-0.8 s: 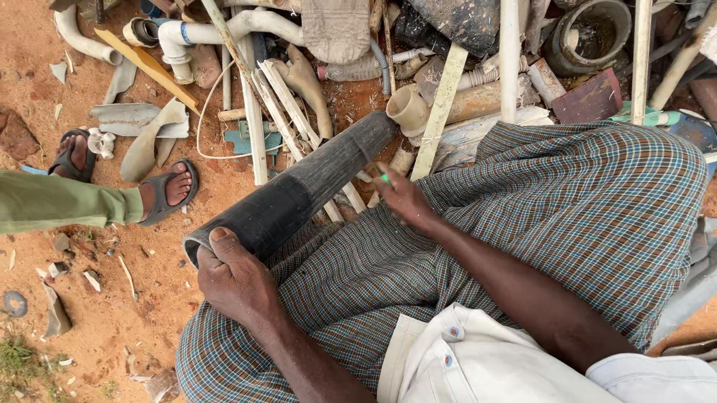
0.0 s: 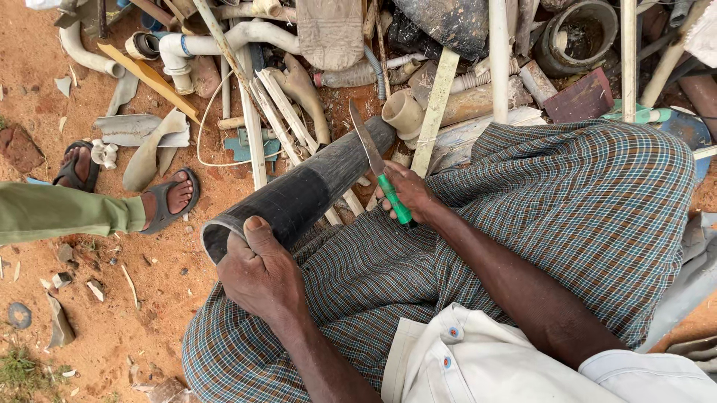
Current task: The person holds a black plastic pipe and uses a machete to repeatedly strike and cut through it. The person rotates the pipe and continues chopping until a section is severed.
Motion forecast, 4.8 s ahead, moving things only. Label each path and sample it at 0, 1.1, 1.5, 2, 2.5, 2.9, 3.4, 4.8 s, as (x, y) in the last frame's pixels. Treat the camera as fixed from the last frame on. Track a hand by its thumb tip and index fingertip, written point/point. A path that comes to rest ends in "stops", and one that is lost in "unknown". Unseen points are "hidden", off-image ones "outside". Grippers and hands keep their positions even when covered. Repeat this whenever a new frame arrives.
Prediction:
black plastic pipe: (303, 190) (307, 183) (310, 185) (313, 188) (309, 185) (308, 189) (307, 182) (311, 173)
green-handled machete knife: (376, 163) (324, 161) (320, 167) (309, 189) (309, 193) (307, 196) (319, 184) (341, 170)
left hand: (247, 215)/(265, 238) (257, 211)/(271, 237) (261, 205)/(273, 236) (265, 209)/(264, 227) (253, 215)/(264, 235) (252, 220)/(267, 236) (261, 208)/(261, 233) (284, 232)/(271, 220)
right hand: (386, 167)/(380, 159) (356, 182)/(348, 169) (350, 188)/(343, 173) (339, 201)/(335, 184) (338, 210)/(336, 194) (334, 220)/(334, 198) (338, 206)/(334, 195) (351, 188)/(351, 178)

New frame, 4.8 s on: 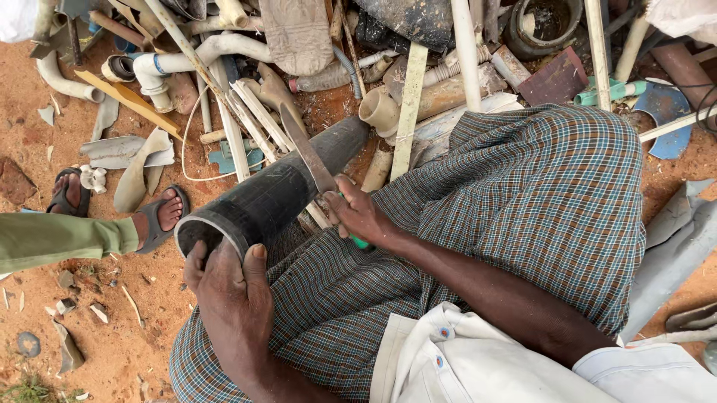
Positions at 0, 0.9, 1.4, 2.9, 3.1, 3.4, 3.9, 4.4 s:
black plastic pipe: (280, 186) (273, 193) (266, 199) (261, 205) (262, 207) (257, 203) (255, 214) (259, 209)
green-handled machete knife: (322, 177) (317, 176) (316, 181) (341, 180) (375, 153) (341, 177) (364, 165) (379, 156)
left hand: (257, 247)/(245, 235) (219, 244)/(231, 244) (212, 245)/(226, 252) (211, 248)/(226, 257) (212, 248)/(226, 262) (212, 247)/(221, 258) (211, 252)/(222, 265) (225, 253)/(225, 257)
right hand: (332, 194)/(332, 184) (337, 195)/(339, 180) (333, 197)/(334, 186) (360, 195)/(354, 184) (383, 163)/(380, 171) (363, 186)/(355, 163) (375, 178)/(365, 154) (384, 167)/(379, 150)

